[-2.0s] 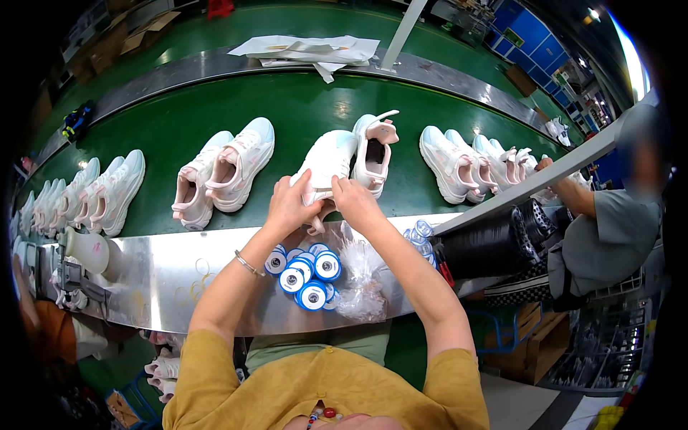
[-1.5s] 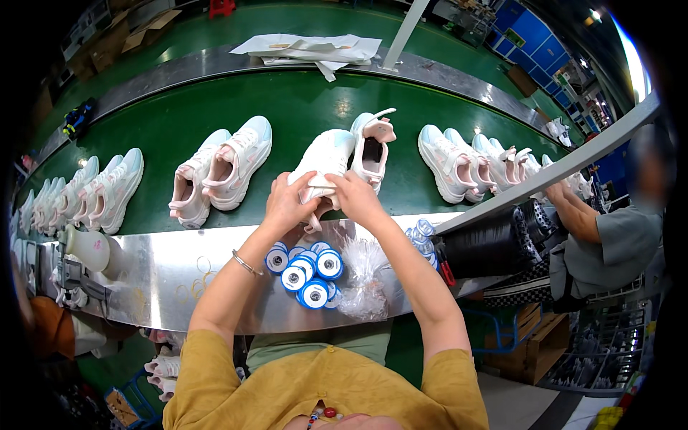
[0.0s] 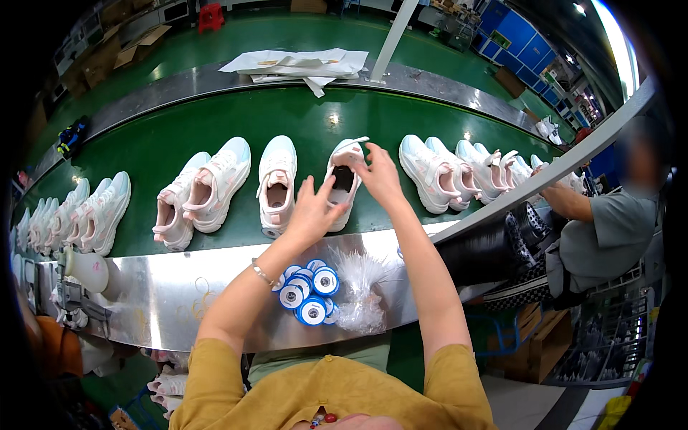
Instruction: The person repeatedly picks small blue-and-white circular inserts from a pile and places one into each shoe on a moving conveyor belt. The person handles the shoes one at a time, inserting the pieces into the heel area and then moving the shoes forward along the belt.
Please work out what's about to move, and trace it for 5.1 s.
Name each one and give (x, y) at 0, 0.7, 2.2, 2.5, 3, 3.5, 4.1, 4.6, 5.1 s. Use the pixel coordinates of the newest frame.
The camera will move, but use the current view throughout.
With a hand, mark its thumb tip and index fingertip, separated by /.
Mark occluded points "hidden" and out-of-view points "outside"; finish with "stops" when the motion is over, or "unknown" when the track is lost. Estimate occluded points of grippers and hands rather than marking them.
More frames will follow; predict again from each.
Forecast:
white and pink sneaker: (343, 183) (356, 183) (335, 175) (324, 175) (316, 176) (322, 181) stops
thin clear plastic tag fastener: hidden hidden hidden hidden hidden hidden hidden (409, 258) (439, 254)
left hand: (340, 203)/(329, 182) (347, 215)/(339, 210) (311, 193)/(318, 183) (298, 192)/(305, 180) (304, 186)/(307, 175) (325, 209)/(318, 188) (380, 296)/(388, 286) (413, 308)/(416, 288) (421, 301)/(422, 285)
right hand: (356, 165)/(367, 146) (356, 188)/(355, 185) (348, 197)/(345, 194) (327, 200)/(328, 197) (347, 196)/(346, 198) (391, 246)/(391, 243) (383, 273)/(381, 268) (412, 256)/(411, 256) (452, 240)/(450, 239)

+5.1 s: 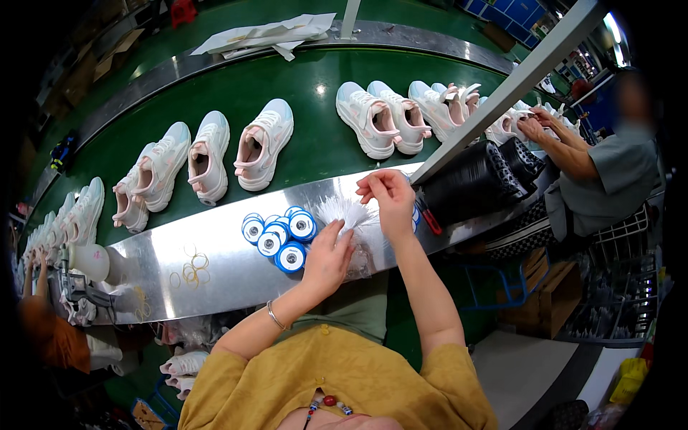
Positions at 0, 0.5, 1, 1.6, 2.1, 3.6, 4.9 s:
round blue-and-white tag: hidden hidden hidden (314, 215) (317, 200) (374, 186) (423, 133)
thin clear plastic tag fastener: (359, 193) (333, 218) (324, 213) (346, 196) (347, 197) (381, 174) (397, 137)
left hand: (352, 248)/(351, 230) (325, 211)/(333, 212) (327, 220)/(332, 220) (318, 220)/(312, 206) (320, 196)/(314, 194) (372, 174)/(373, 169) (392, 139)/(393, 138)
right hand: (373, 177)/(371, 176) (346, 220)/(340, 217) (326, 209)/(324, 207) (350, 191)/(348, 196) (352, 196)/(350, 199) (382, 184)/(384, 181) (413, 140)/(409, 139)

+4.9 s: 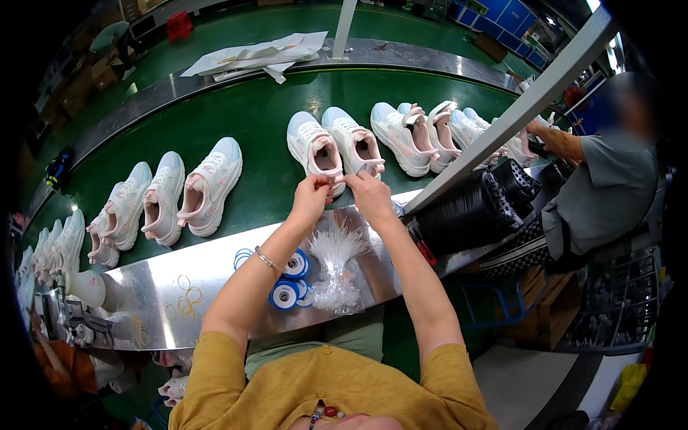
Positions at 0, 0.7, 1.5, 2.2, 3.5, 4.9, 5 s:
round blue-and-white tag: (365, 173) (362, 172) hidden hidden hidden (337, 196) (337, 196)
left hand: (328, 184)/(331, 182) (328, 187)/(329, 183) (340, 175)/(341, 177) (328, 172)/(330, 173) (331, 179)/(335, 159) (279, 204)/(277, 196) (280, 209)/(279, 201)
right hand: (353, 183)/(348, 182) (344, 182)/(344, 181) (345, 170)/(342, 167) (344, 171)/(343, 172) (339, 169)/(336, 173) (399, 198)/(395, 198) (401, 200)/(399, 200)

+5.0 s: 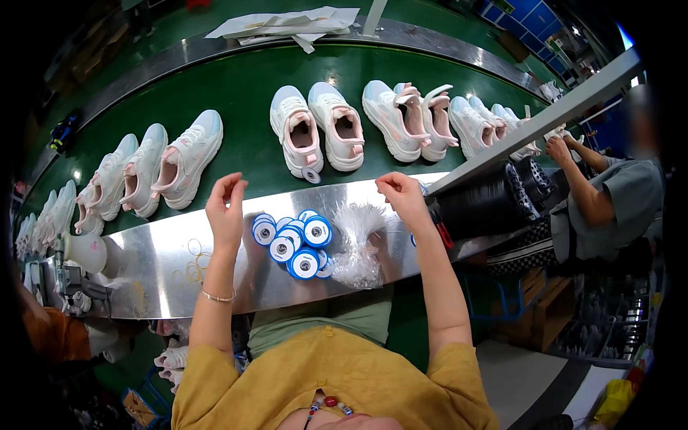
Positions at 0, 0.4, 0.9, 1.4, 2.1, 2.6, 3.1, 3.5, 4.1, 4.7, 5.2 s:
round blue-and-white tag: (316, 231) (316, 231) (316, 231) (316, 231) (316, 231) (351, 217) (369, 188) (381, 185) (393, 186) (434, 161) (458, 147)
thin clear plastic tag fastener: hidden hidden (363, 196) (396, 156) (392, 183) (391, 188) (381, 195) (386, 191) (393, 185) (414, 171) (438, 148)
left hand: (246, 182)/(246, 174) (371, 256)/(378, 243) (382, 253)/(383, 231) (388, 255)/(388, 234) (344, 222)/(340, 207) (349, 210)/(345, 201) (361, 188)/(356, 188) (373, 188)/(367, 186) (374, 179)/(374, 186) (412, 172)/(411, 172) (417, 141)/(423, 128)
right hand: (378, 182)/(376, 182) (365, 190)/(371, 190) (365, 191)/(371, 190) (407, 149)/(407, 150) (394, 185)/(396, 187) (392, 188)/(394, 190) (383, 199)/(384, 204) (387, 194)/(391, 202) (390, 188)/(391, 195) (416, 179)/(412, 175) (444, 156)/(444, 156)

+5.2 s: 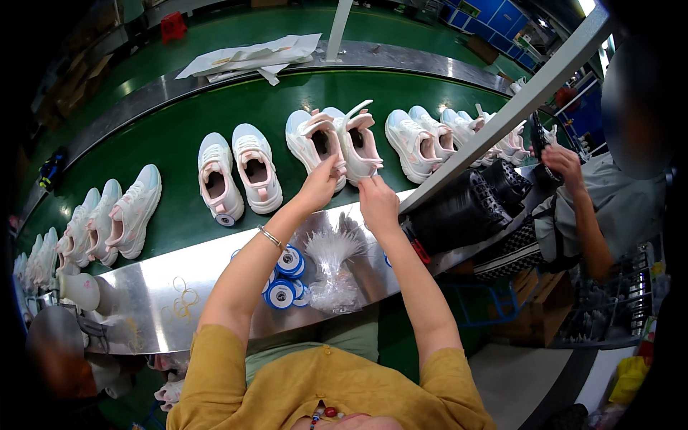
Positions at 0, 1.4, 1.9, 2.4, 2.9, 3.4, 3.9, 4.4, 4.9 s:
white and pink sneaker: (314, 147) (313, 157) (314, 158) (314, 158) (311, 160) (309, 165) (309, 167) (301, 168) (288, 169)
thin clear plastic tag fastener: (354, 178) (336, 181) (333, 178) (329, 175) (325, 183) hidden hidden hidden hidden
left hand: (329, 174)/(337, 159) (331, 184)/(331, 186) (326, 182)/(328, 184) (324, 187)/(330, 169) (320, 189)/(325, 171) (305, 177)/(298, 158) (301, 155)/(288, 128) (305, 167)/(312, 159) (296, 175)/(280, 158)
right hand: (362, 187)/(362, 187) (344, 178)/(341, 174) (340, 178)/(338, 179) (332, 179)/(334, 179) (332, 182)/(331, 185) (333, 173)/(331, 176) (320, 144)/(321, 142) (330, 145)/(330, 145) (297, 166)/(294, 158)

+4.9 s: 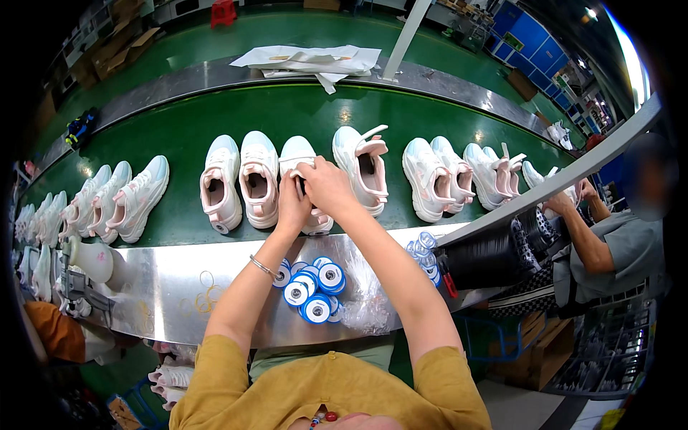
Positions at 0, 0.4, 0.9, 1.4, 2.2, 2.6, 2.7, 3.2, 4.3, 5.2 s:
white and pink sneaker: (302, 181) (329, 173) (342, 178) (345, 176) (338, 175) (311, 175) (297, 179) (288, 184) stops
white and pink sneaker: (362, 169) (362, 169) (362, 169) (362, 169) (362, 169) (362, 169) (373, 175) (366, 187) (352, 187) (397, 179)
left hand: (308, 188)/(295, 168) (321, 194)/(310, 172) (333, 210)/(330, 177) (341, 215)/(332, 181) (335, 215)/(336, 189) (299, 200)/(296, 180) (291, 194)/(287, 180) (348, 182)/(338, 162) (335, 189)/(330, 165) (344, 206)/(350, 191)
right hand: (309, 180)/(308, 171) (335, 198)/(334, 191) (379, 193)/(380, 183) (362, 203)/(357, 184) (351, 205)/(347, 181) (364, 197)/(367, 182) (360, 202)/(364, 194) (378, 180)/(384, 168) (355, 190)/(351, 177) (377, 162)/(374, 160)

